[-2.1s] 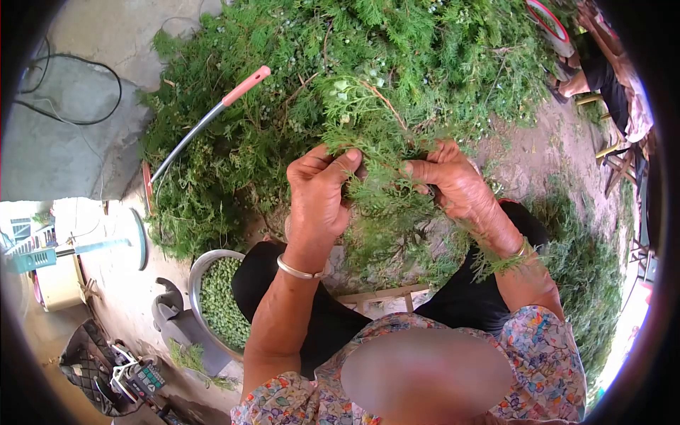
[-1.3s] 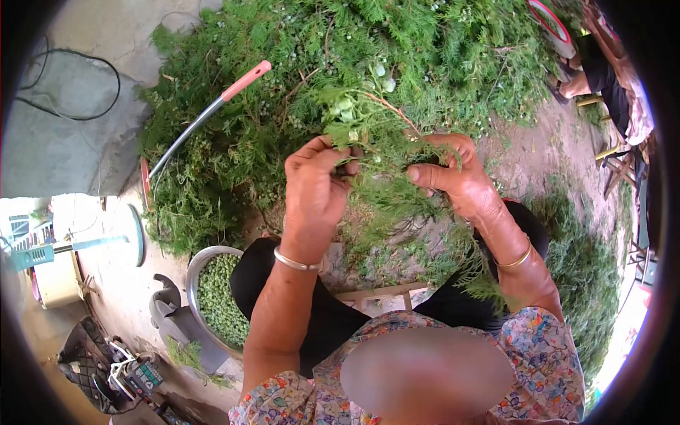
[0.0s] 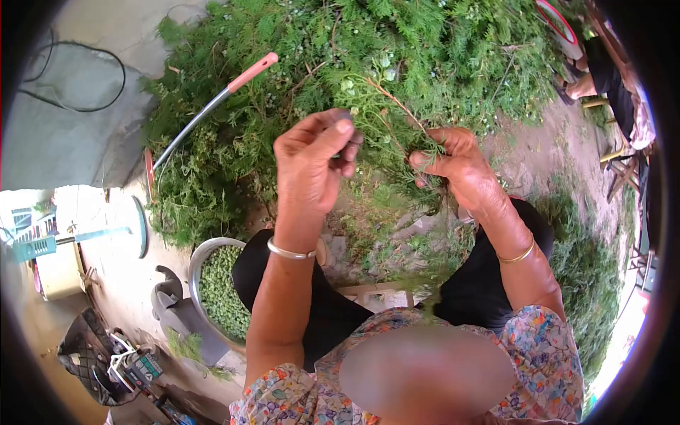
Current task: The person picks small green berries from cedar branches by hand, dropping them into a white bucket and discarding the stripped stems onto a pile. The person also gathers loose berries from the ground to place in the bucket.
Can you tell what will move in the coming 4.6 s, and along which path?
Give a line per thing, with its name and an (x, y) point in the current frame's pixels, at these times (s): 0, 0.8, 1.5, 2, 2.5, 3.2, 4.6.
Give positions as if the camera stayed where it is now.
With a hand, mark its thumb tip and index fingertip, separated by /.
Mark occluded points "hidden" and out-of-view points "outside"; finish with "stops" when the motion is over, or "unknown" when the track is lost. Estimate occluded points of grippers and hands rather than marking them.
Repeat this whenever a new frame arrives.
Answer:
large leafy cedar branch: (402, 154) (404, 158) (405, 164) (406, 172) (402, 174) (399, 190) (421, 185)
handful of green cedar berries: hidden hidden hidden (319, 146) (326, 147) (335, 147) hidden
left hand: (344, 120)/(344, 118) (347, 117)/(351, 118) (386, 147)/(374, 162) (321, 125)/(329, 118) (355, 136)/(358, 129) (338, 131)/(344, 131) (204, 294)/(187, 277)
right hand: (411, 159)/(405, 150) (417, 145)/(420, 165) (411, 157)/(421, 175) (415, 165)/(416, 172) (416, 163)/(415, 170) (411, 179)/(413, 184) (428, 183)/(415, 193)

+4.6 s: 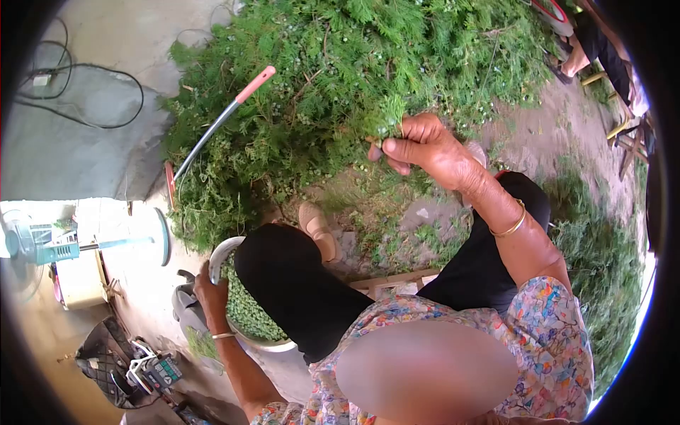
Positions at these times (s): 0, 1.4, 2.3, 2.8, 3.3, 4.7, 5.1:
large leafy cedar branch: (380, 149) (413, 307) (412, 303) (396, 319) (332, 228) (351, 237) (349, 229)
handful of green cedar berries: hidden (350, 319) (265, 308) hidden hidden hidden hidden
left hand: (218, 281)/(203, 265) (342, 311)/(360, 298) (264, 309)/(260, 294) (343, 305)/(307, 281) (373, 256)/(361, 257) (385, 258)/(372, 262) (387, 264)/(379, 257)
right hand: (384, 145)/(379, 157) (443, 306)/(431, 313) (500, 262)/(478, 282) (528, 230)/(499, 244) (478, 260)/(489, 214) (437, 274)/(451, 267) (440, 267)/(454, 263)

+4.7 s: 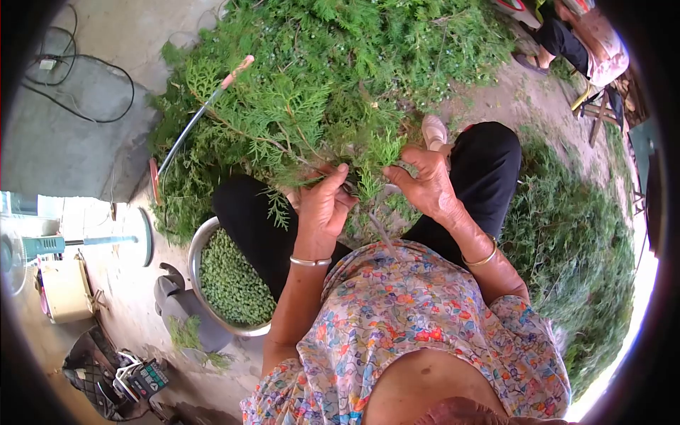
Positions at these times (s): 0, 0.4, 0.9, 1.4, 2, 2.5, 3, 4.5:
large leafy cedar branch: (310, 143) (311, 147) (297, 156) (287, 158) (306, 154) (366, 146) hidden hidden
left hand: (342, 165)/(331, 170) (347, 177)/(339, 173) (327, 180)/(322, 170) (317, 182)/(320, 172) (319, 180)/(320, 178) (331, 191)/(338, 195) (350, 199)/(354, 204) (343, 144)/(345, 149)
right hand: (391, 172)/(402, 165) (395, 175)/(407, 168) (455, 125)/(450, 131) (238, 236)/(217, 183) (359, 224)/(366, 237) (417, 161)/(413, 175) (623, 258)/(619, 250) (403, 49)/(399, 56)

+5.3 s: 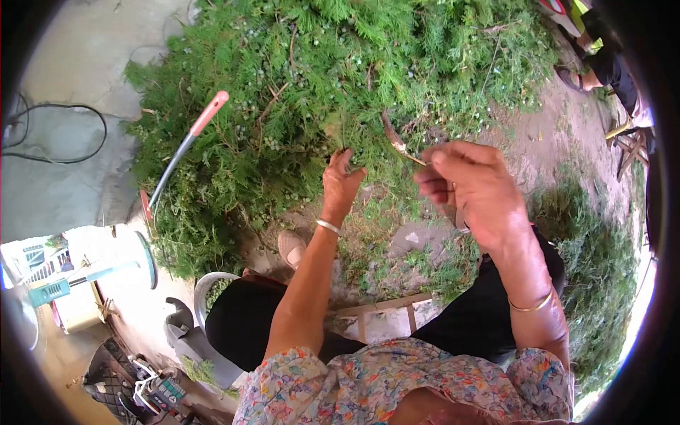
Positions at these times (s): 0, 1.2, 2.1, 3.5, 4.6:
small forked cedar sprig: (340, 136) (331, 149) (327, 136) (340, 151) (363, 127)
left hand: (363, 169)/(348, 152) (310, 169)/(311, 151) (294, 163)/(299, 151) (281, 159)/(286, 159) (265, 165)/(272, 161)
right hand: (438, 153)/(428, 160) (366, 140)/(363, 162) (374, 143)/(375, 160) (369, 154)/(379, 174) (396, 128)/(397, 149)

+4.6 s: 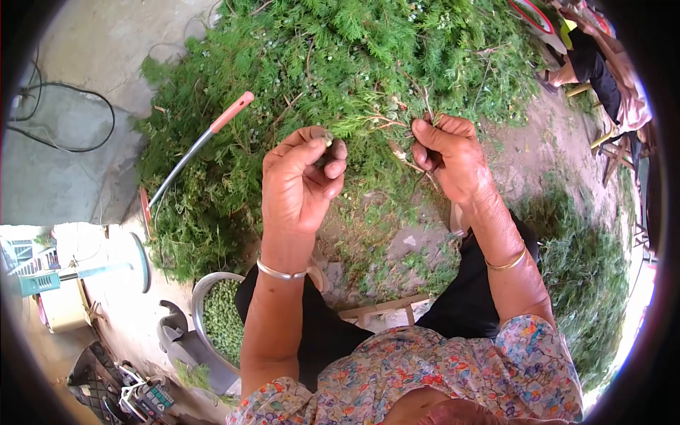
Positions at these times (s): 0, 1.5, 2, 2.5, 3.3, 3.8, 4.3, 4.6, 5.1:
small forked cedar sprig: (391, 121) (396, 117) (399, 129) (363, 146) (373, 168) (377, 168) (375, 173) (373, 173) (383, 156)
handful of green cedar berries: (324, 152) (286, 141) hidden hidden hidden hidden hidden hidden (308, 169)
left hand: (321, 140)/(327, 138) (285, 128)/(289, 125) (354, 147)/(359, 150) (343, 148)/(342, 148) (348, 156)/(359, 149) (357, 159)/(366, 154) (372, 170)/(366, 161) (370, 171)/(363, 158) (302, 145)/(317, 145)
right hand: (416, 122)/(415, 139) (424, 128)/(426, 142) (425, 129)/(441, 155) (396, 146)/(405, 161) (396, 165)/(412, 183) (395, 164)/(404, 178) (392, 172)/(401, 184) (391, 174)/(401, 186) (408, 149)/(430, 169)

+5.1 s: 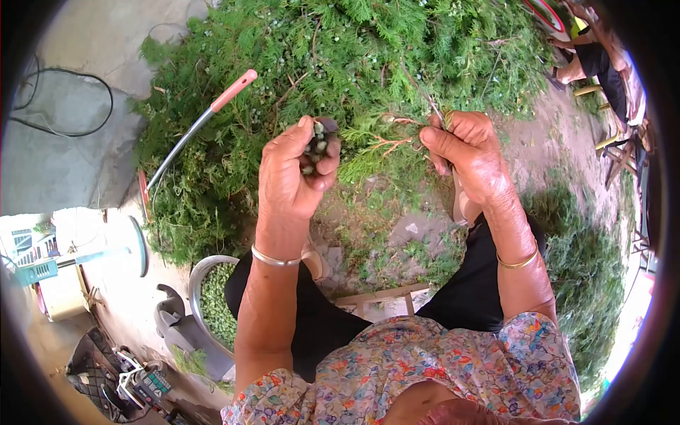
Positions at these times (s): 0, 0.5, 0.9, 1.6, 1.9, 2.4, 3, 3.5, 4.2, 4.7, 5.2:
small forked cedar sprig: (395, 138) (381, 154) (380, 158) (381, 163) (378, 165) (377, 161) (378, 167) (415, 115) (454, 165) hidden hidden
handful of green cedar berries: (314, 149) hidden hidden hidden hidden hidden hidden (288, 185) hidden hidden hidden
left hand: (309, 122)/(324, 124) (361, 145)/(364, 127) (364, 149)/(362, 141) (356, 133)/(364, 139) (365, 145)/(367, 143) (350, 157)/(358, 138) (360, 152)/(361, 144) (271, 167)/(286, 161) (219, 341)/(217, 335) (216, 309)/(212, 308) (248, 207)/(240, 189)
right hand: (422, 132)/(444, 154) (406, 150)/(424, 170) (403, 156)/(421, 175) (407, 161)/(425, 178) (401, 164)/(418, 180) (400, 156)/(413, 173) (400, 174)/(411, 190) (440, 120)/(443, 130) (484, 169)/(479, 175) (603, 259)/(612, 256) (493, 171)/(501, 145)

